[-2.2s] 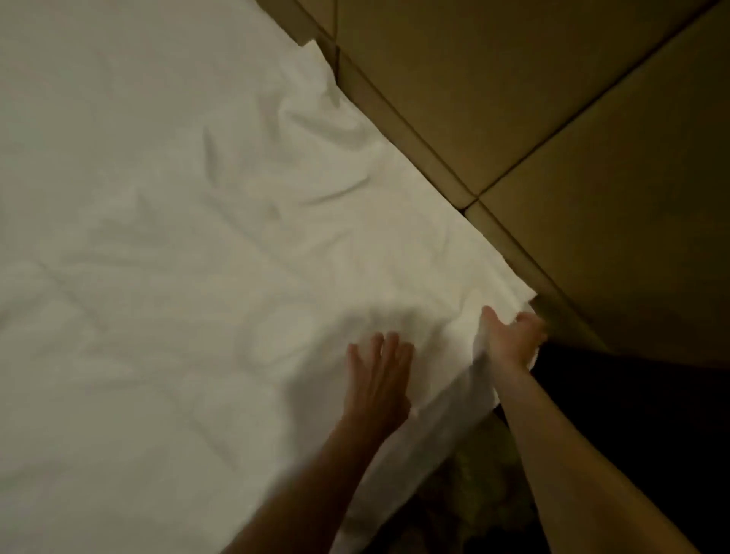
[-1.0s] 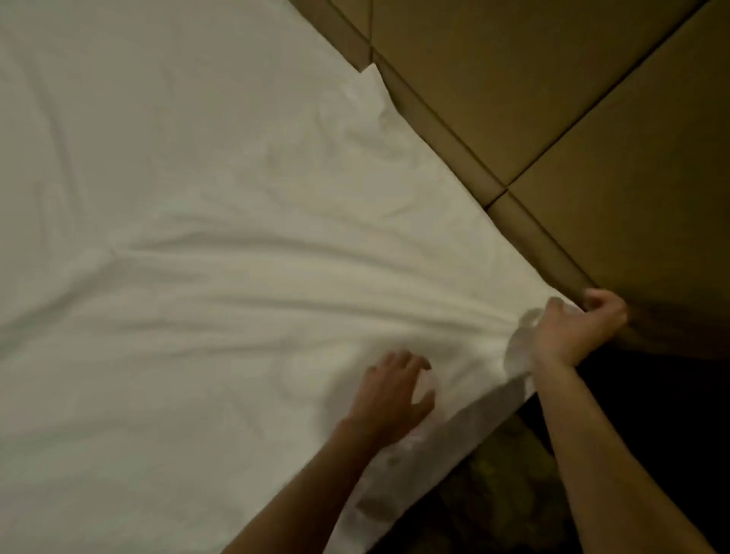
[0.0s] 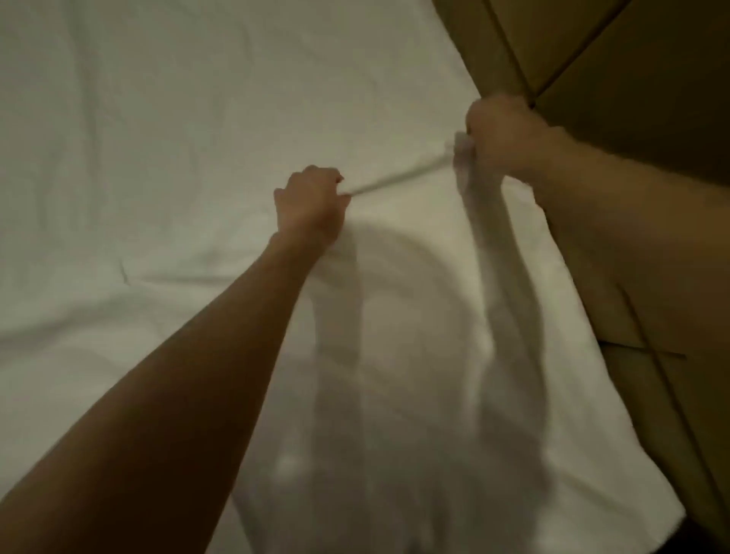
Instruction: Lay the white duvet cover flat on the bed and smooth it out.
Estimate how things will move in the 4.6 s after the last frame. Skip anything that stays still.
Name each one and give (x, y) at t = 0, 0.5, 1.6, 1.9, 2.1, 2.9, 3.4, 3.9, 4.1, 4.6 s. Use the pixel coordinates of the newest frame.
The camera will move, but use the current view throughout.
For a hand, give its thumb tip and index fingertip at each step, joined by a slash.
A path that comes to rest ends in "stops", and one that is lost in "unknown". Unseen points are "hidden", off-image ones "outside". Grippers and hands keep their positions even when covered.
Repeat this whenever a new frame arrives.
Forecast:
white duvet cover: (331, 388) (247, 361) (243, 445) (211, 474) (211, 470) (248, 486) (290, 500) (172, 529) outside outside
left hand: (344, 187)/(337, 173) (362, 272)/(338, 228) outside/(379, 519) outside outside outside outside outside outside outside
right hand: (494, 133)/(491, 134) (367, 225)/(360, 193) (432, 508)/(437, 452) outside/(534, 539) outside (556, 536)/(551, 528) (648, 493)/(651, 477) outside outside outside

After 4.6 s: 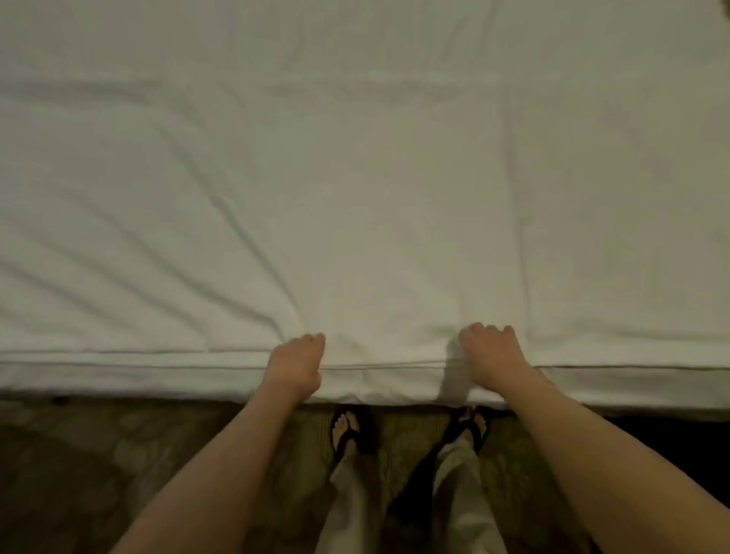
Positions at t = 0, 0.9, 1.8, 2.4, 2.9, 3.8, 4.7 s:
white duvet cover: (354, 223) (249, 226) (111, 221) (48, 224) (13, 212) outside outside
left hand: (308, 361)/(317, 345) (198, 383)/(204, 355) (23, 364)/(48, 351) (7, 349)/outside outside outside outside
right hand: (466, 354)/(460, 337) (302, 354)/(302, 347) (193, 352)/(196, 348) outside/(9, 329) outside/(1, 349) outside outside

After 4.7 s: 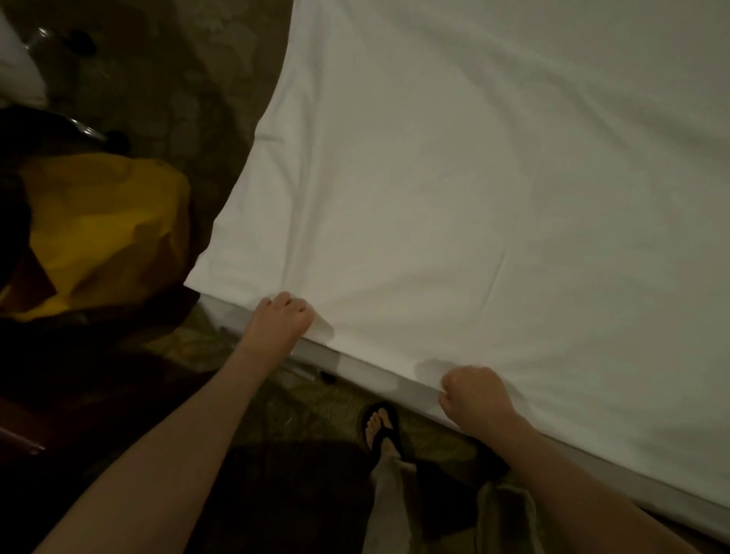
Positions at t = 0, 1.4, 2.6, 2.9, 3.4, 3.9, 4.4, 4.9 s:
white duvet cover: (502, 228) (381, 175) (490, 210) (536, 251) (517, 226) (535, 226) (475, 205) (454, 205)
left hand: (290, 318)/(306, 309) (181, 257)/(179, 252) (325, 175)/(322, 141) (464, 188)/(467, 155) (541, 84)/(537, 54) (483, 135)/(485, 107) (312, 182)/(306, 151) (268, 172)/(265, 200)
right hand: (437, 385)/(451, 397) (215, 281)/(233, 296) (342, 210)/(350, 206) (472, 188)/(494, 160) (575, 88)/(598, 66) (509, 151)/(529, 129) (331, 236)/(349, 209) (314, 221)/(328, 207)

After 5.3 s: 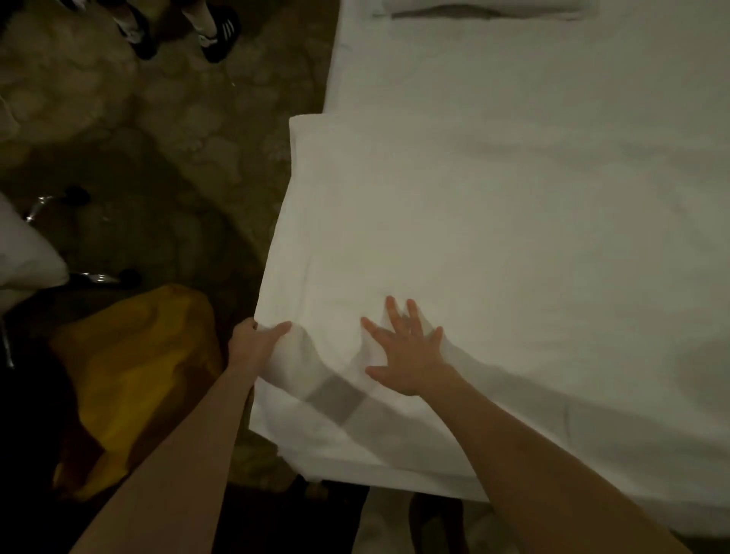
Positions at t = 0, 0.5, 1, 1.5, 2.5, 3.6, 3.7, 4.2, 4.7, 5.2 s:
white duvet cover: (513, 314) (600, 320) outside outside outside outside outside outside outside outside
left hand: (288, 323)/(270, 329) (293, 348)/(273, 336) (349, 278)/(334, 275) outside (378, 140)/(383, 112) (507, 128)/(525, 130) (533, 120)/(548, 120) (655, 110)/(659, 94) (528, 204)/(505, 170) (500, 207)/(470, 167)
right hand: (365, 364)/(364, 315) (345, 437)/(358, 399) (435, 242)/(436, 214) (477, 172)/(493, 150) (400, 272)/(418, 274) (398, 272)/(414, 272) (412, 290)/(418, 294) (661, 313)/(650, 310) (617, 323)/(614, 337) (659, 306)/(658, 328)

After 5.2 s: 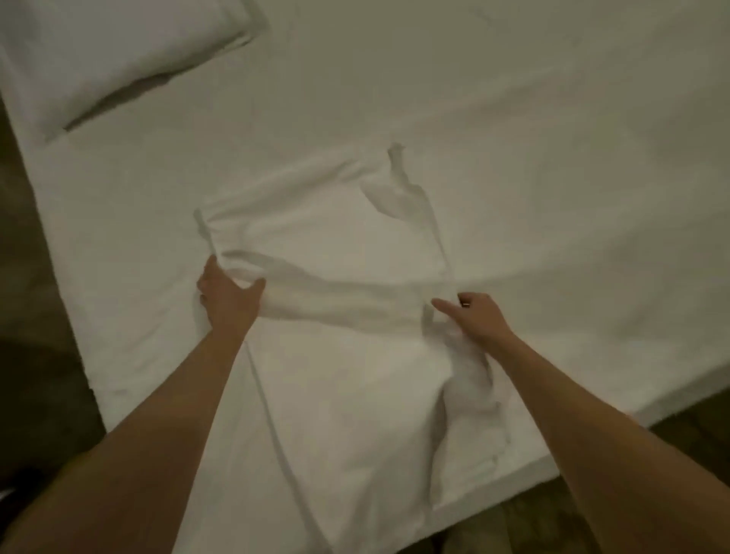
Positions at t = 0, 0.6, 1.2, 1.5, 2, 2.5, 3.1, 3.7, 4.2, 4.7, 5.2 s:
white duvet cover: (490, 263) (479, 246) (477, 255) (509, 278) (538, 330) (532, 345) (481, 324) (438, 255) (484, 290) (504, 339) (524, 388)
left hand: (261, 278)/(211, 257) (257, 174)/(250, 167) (376, 248)/(346, 226) (411, 344)/(383, 311) (391, 476)/(357, 428) (354, 526)/(351, 529) (279, 348)/(282, 352) (244, 249)/(247, 258) (333, 417)/(323, 423) (367, 510)/(352, 501) (399, 429)/(386, 417)
right hand: (431, 301)/(443, 319) (380, 153)/(386, 161) (373, 177)/(390, 193) (441, 341)/(452, 342) (521, 451)/(517, 436) (486, 405)/(490, 393) (426, 247)/(434, 250) (386, 145)/(400, 151) (442, 337)/(457, 332) (505, 408)/(519, 389) (290, 369)/(308, 318)

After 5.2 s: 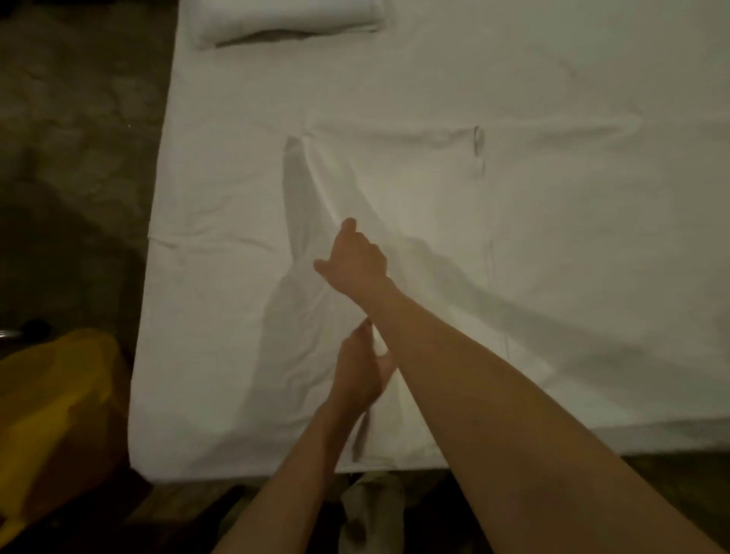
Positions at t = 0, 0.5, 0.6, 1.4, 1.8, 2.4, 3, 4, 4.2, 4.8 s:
white duvet cover: (513, 286) (693, 249) (697, 242) (688, 254) (690, 262) (652, 256) (636, 257) (722, 272) (715, 277) (710, 273)
left hand: (390, 338)/(380, 332) (702, 315)/(689, 272) outside (549, 342)/(535, 341) (563, 338)/(555, 336) (530, 137)/(518, 150) (520, 143)/(508, 146) (627, 418)/(576, 388) (594, 437)/(569, 417) (575, 320)/(549, 322)
right hand: (319, 258)/(348, 228) (593, 138)/(585, 150) (651, 136)/(641, 151) outside/(711, 328) outside/(703, 301) (664, 126)/(680, 133) (642, 123)/(643, 132) outside outside (613, 275)/(620, 262)

